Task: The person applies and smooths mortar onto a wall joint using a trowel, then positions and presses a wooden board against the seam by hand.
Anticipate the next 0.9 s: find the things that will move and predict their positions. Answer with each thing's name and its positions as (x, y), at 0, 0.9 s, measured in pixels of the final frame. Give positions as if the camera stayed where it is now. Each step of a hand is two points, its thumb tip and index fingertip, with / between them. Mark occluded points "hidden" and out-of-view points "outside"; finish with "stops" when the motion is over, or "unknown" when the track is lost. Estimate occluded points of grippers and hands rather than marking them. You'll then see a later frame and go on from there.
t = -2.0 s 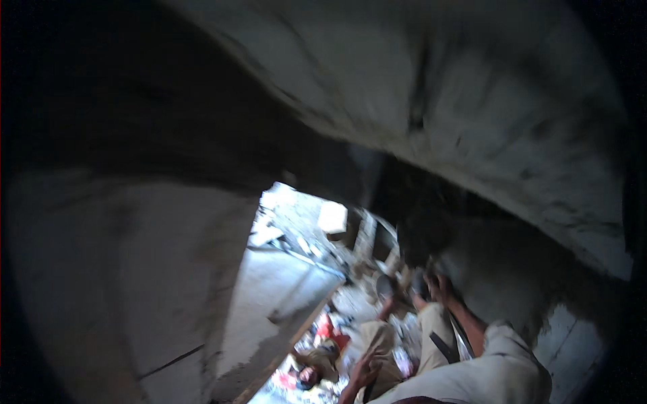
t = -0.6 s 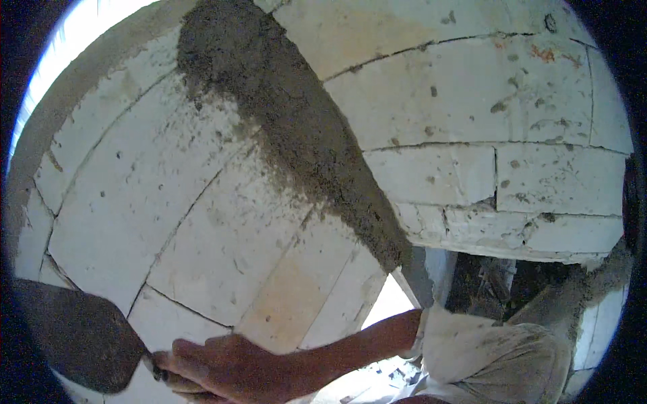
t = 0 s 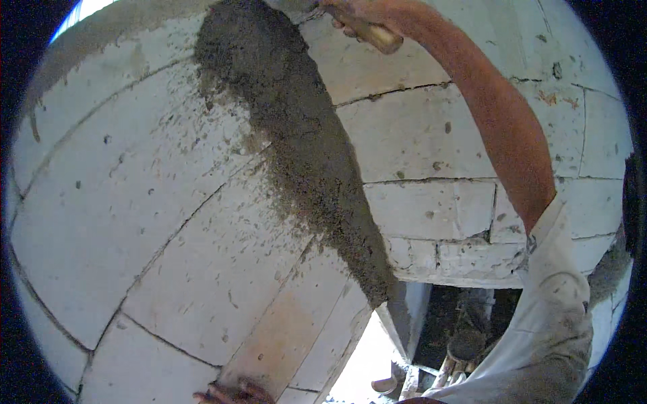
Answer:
steel trowel with wooden handle: (334, 12) (369, 188)
right hand: (322, 9)/(325, 13) (384, 186)/(384, 197)

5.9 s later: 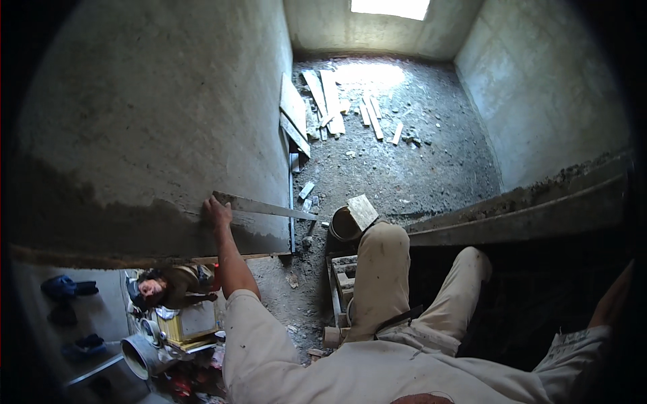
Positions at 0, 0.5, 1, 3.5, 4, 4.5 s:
long wooden board: (265, 208) (309, 222) (345, 176) (580, 228) (548, 247) (582, 212)
left hand: (230, 201)/(215, 191) (298, 218)/(279, 208) (341, 134)/(320, 88) unknown

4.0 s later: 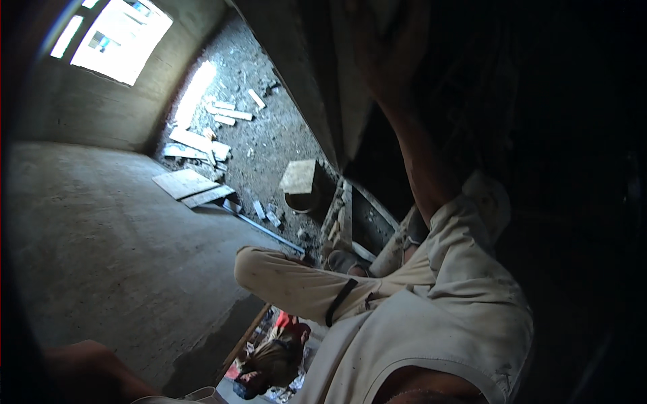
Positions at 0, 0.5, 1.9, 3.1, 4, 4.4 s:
long wooden board: (352, 86) outside hidden hidden hidden hidden
right hand: outside (356, 35)/(389, 14) unknown

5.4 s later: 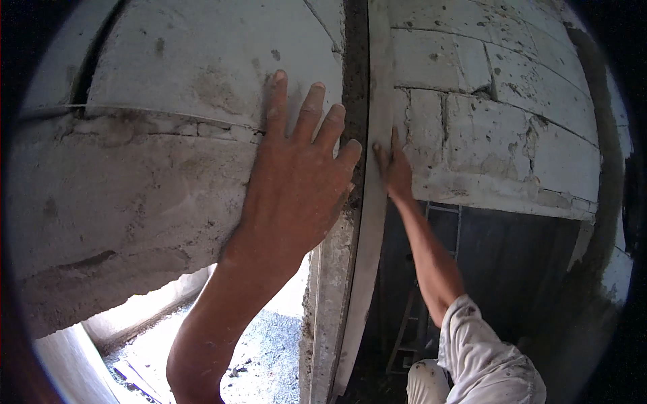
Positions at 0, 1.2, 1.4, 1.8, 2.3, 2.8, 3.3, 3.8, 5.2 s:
long wooden board: (380, 131) (376, 143) (367, 154) (375, 120) (372, 142) (370, 105) (328, 69) (328, 51) (358, 13)
left hand: (348, 179)/(346, 143) (365, 177)/(333, 139) (356, 183)/(328, 145) (342, 185)/(335, 151) (362, 186)/(336, 148) (312, 244)/(322, 198) outside outside outside
right hand: (378, 142)/(398, 124) (376, 166)/(391, 146) (366, 205)/(378, 186) (375, 130)/(388, 114) (375, 165)/(388, 148) (371, 179)/(384, 163) (367, 146)/(375, 131) (370, 111)/(375, 104) (370, 35)/(377, 30)

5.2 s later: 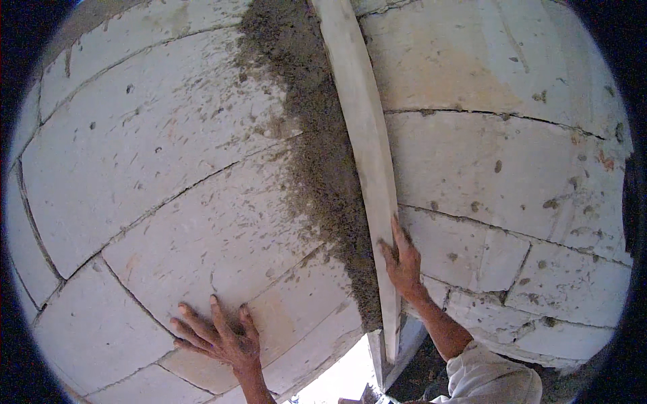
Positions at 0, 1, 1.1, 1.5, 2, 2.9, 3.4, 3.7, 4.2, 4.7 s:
long wooden board: (374, 167) (365, 140) (367, 122) (359, 182) (351, 138) (380, 287) (389, 283) (375, 243) (358, 141) (353, 138)
left hand: (240, 307)/(211, 296) (413, 200)/(403, 161) (415, 174)/(403, 135) (392, 219)/(401, 196) (387, 173)/(397, 148) unknown
right hand: (382, 243)/(395, 213) (388, 246)/(397, 220) (383, 241)/(392, 214) (386, 292)/(392, 272) (387, 299)/(396, 275) (398, 334)/(404, 321) (398, 329)/(403, 321) (394, 313)/(399, 303) (392, 319)/(400, 307) (385, 296)/(393, 279)

